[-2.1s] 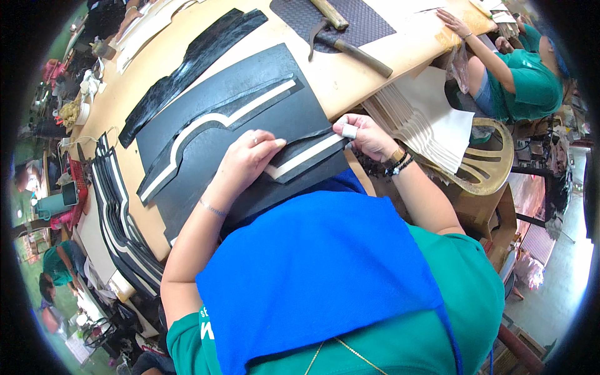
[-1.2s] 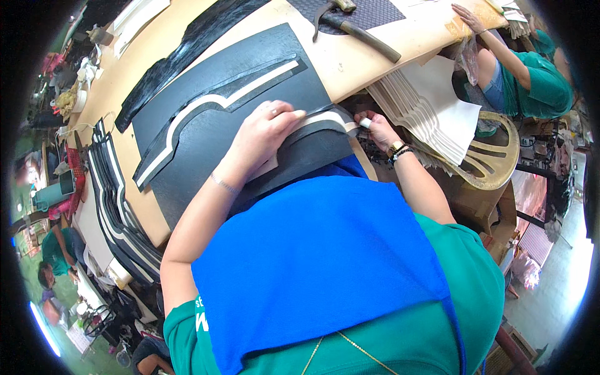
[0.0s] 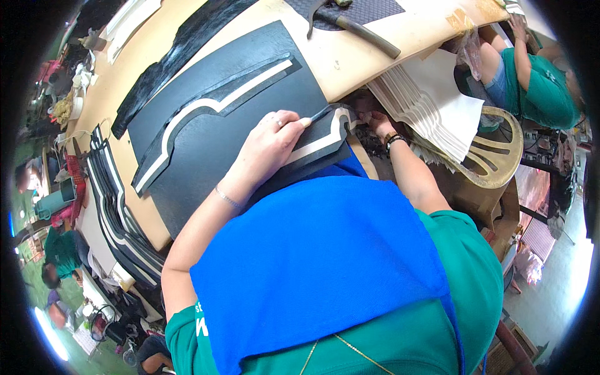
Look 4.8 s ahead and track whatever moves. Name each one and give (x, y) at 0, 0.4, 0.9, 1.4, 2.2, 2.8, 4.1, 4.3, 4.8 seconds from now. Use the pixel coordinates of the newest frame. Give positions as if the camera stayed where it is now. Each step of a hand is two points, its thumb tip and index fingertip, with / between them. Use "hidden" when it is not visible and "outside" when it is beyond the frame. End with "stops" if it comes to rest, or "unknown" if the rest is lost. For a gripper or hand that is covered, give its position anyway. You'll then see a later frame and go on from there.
black leather piece with cream stripe: (337, 114) (346, 115) (354, 115) (355, 116) (320, 128) (186, 123) (185, 133) (184, 134) (198, 116)
black leather piece with cream stripe: (192, 105) (192, 105) (192, 105) (192, 105) (192, 105) (192, 105) (175, 128) (171, 133) (189, 110)
dark-handled hammer with curved head: (352, 27) (352, 27) (352, 27) (352, 27) (352, 27) (363, 35) (202, 95) (197, 104) (222, 69)
left hand: (304, 131)/(310, 122) (297, 139)/(306, 128) (283, 146)/(287, 138) (281, 153)/(293, 136) (343, 158)/(350, 110) (161, 147)/(147, 133) (207, 139)/(139, 137) (204, 140)/(138, 139) (208, 137)/(170, 123)
right hand: (360, 116)/(363, 115) (370, 117)/(372, 114) (376, 114)/(382, 116) (381, 117)/(387, 116) (386, 97)/(382, 72) (312, 33)/(312, 25) (207, 115)/(212, 97) (202, 118)/(210, 101) (226, 89)/(236, 75)

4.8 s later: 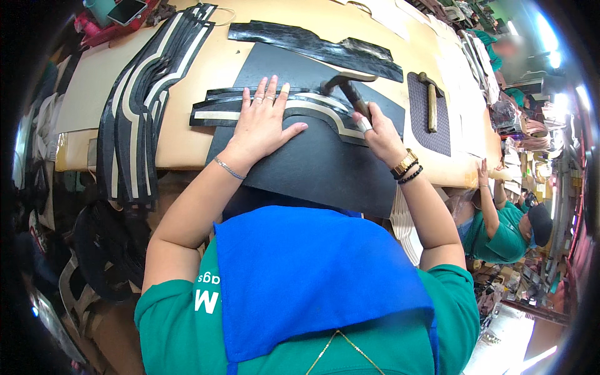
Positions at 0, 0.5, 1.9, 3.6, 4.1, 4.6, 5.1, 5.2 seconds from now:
black leather piece with cream stripe: (307, 105) (302, 104) (159, 66) stops
black leather piece with cream stripe: (326, 52) (326, 52) (330, 50) (305, 144) (303, 143) (321, 157) (344, 171) (344, 171)
dark-handled hammer with curved head: (355, 98) (329, 92) (423, 143) stops
left hand: (303, 126)/(284, 84) (303, 118)/(276, 70) (289, 46)/(289, 36) (357, 168)/(366, 167) (350, 168)/(365, 172) (357, 170)/(366, 171) (368, 174)/(376, 174) (363, 172)/(372, 171)
right hand: (355, 115)/(363, 113) (331, 107)/(342, 105) (354, 147)/(364, 131) (380, 183)/(379, 175) (383, 190)/(379, 181) (384, 182)/(382, 185) (381, 192)/(377, 194) (379, 191)/(375, 194)

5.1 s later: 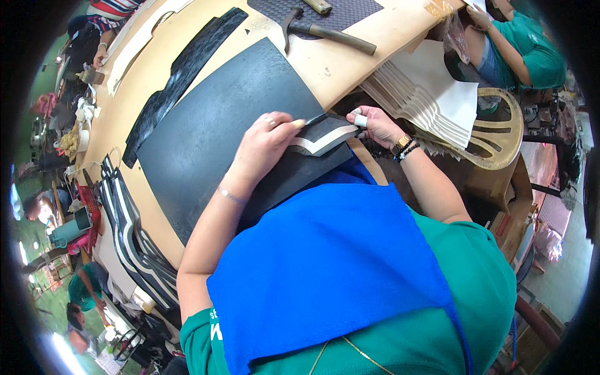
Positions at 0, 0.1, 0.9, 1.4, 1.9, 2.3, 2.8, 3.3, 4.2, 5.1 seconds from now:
black leather piece with cream stripe: (286, 142) (286, 142) (303, 129) (326, 122) (337, 121) (340, 122) (348, 121) (352, 124) (262, 169) (205, 128)
left hand: (295, 133)/(301, 124) (288, 137)/(294, 127) (294, 132)/(296, 125) (310, 128)/(312, 119) (308, 136)/(313, 125) (304, 141)/(310, 131) (291, 150)/(294, 142) (288, 167)/(292, 145) (270, 172)/(262, 140) (180, 90)/(175, 83)
right hand: (347, 116)/(350, 119) (346, 116)/(349, 119) (354, 123)/(355, 123) (356, 120)/(357, 124) (358, 120)/(361, 120) (361, 119)/(367, 116) (375, 119)/(380, 119) (387, 121)/(391, 118) outside (275, 142)/(272, 129)

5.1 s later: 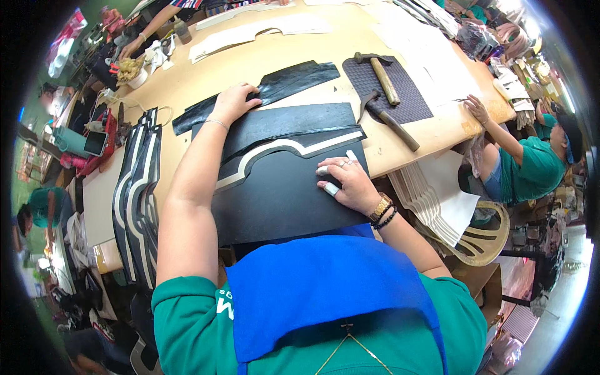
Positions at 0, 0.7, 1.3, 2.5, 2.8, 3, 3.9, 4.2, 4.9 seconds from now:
black leather piece with cream stripe: (272, 144) (270, 145) (263, 149) (262, 154) (283, 141) (282, 143) (117, 186) (130, 193) (151, 187)
dark-handled hammer with curved head: (387, 119) (385, 102) (298, 134) (252, 151) (312, 119) (378, 107) (389, 120) stops
left hand: (257, 101)/(255, 93) (248, 152)/(249, 145) (250, 153)/(251, 147) (179, 132)/(192, 120) (238, 148)/(235, 129) (255, 159)/(252, 144) (114, 189)/(106, 179) (129, 200)/(119, 191) (251, 95)/(248, 94)
right hand: (320, 186)/(323, 175) (382, 120)/(386, 114) (307, 149)/(315, 140) (258, 166)/(268, 153) (309, 132)/(320, 124) (377, 118)/(383, 109) (313, 151)/(314, 136) (309, 152)/(311, 139) (304, 152)/(308, 139)

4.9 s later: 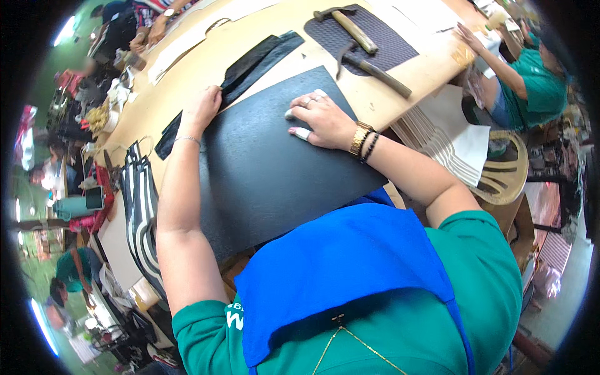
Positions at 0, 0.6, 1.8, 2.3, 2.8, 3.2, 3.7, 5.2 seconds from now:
black leather piece with cream stripe: (225, 92) (246, 119) (236, 173) (253, 188) (254, 186) (249, 186) (250, 189) (293, 182)
left hand: (222, 92)/(219, 91) (211, 127)/(225, 117) (354, 189)/(357, 155) (310, 166)/(306, 151) (316, 160)/(310, 151) (318, 160)/(312, 152) (321, 164)/(324, 156) (323, 167)/(329, 160)
right hand: (293, 131)/(293, 116) (285, 143)/(267, 125) (301, 173)/(292, 165) (321, 168)/(320, 157) (334, 145)/(329, 147) (339, 145)/(337, 138) (352, 153)/(346, 147) (369, 145)/(371, 150)

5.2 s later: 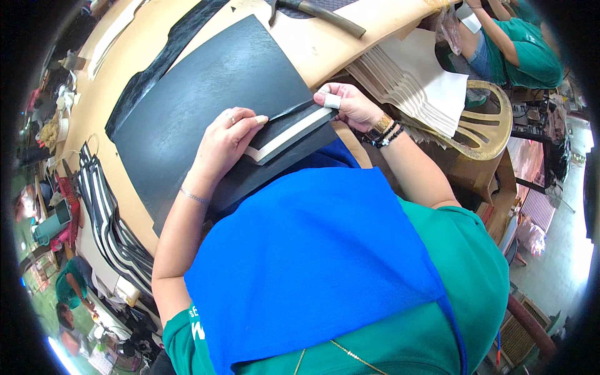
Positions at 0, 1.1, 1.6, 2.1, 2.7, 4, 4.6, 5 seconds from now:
black leather piece with cream stripe: (230, 150) (281, 117) (301, 106) (320, 101) (327, 102) (361, 93) (186, 77) (185, 109)
left hand: (261, 128)/(266, 119) (282, 113)/(286, 104) (285, 113)/(289, 103) (297, 109)/(303, 100) (267, 143)/(274, 131) (341, 125)/(334, 70) (142, 140)/(137, 139) (157, 91)/(153, 89)
right hand: (316, 95)/(320, 100) (336, 104)/(337, 104) (338, 100)/(339, 103) (339, 100)/(341, 102) (348, 102)/(354, 102) (387, 80)/(387, 74) outside (265, 119)/(261, 98)

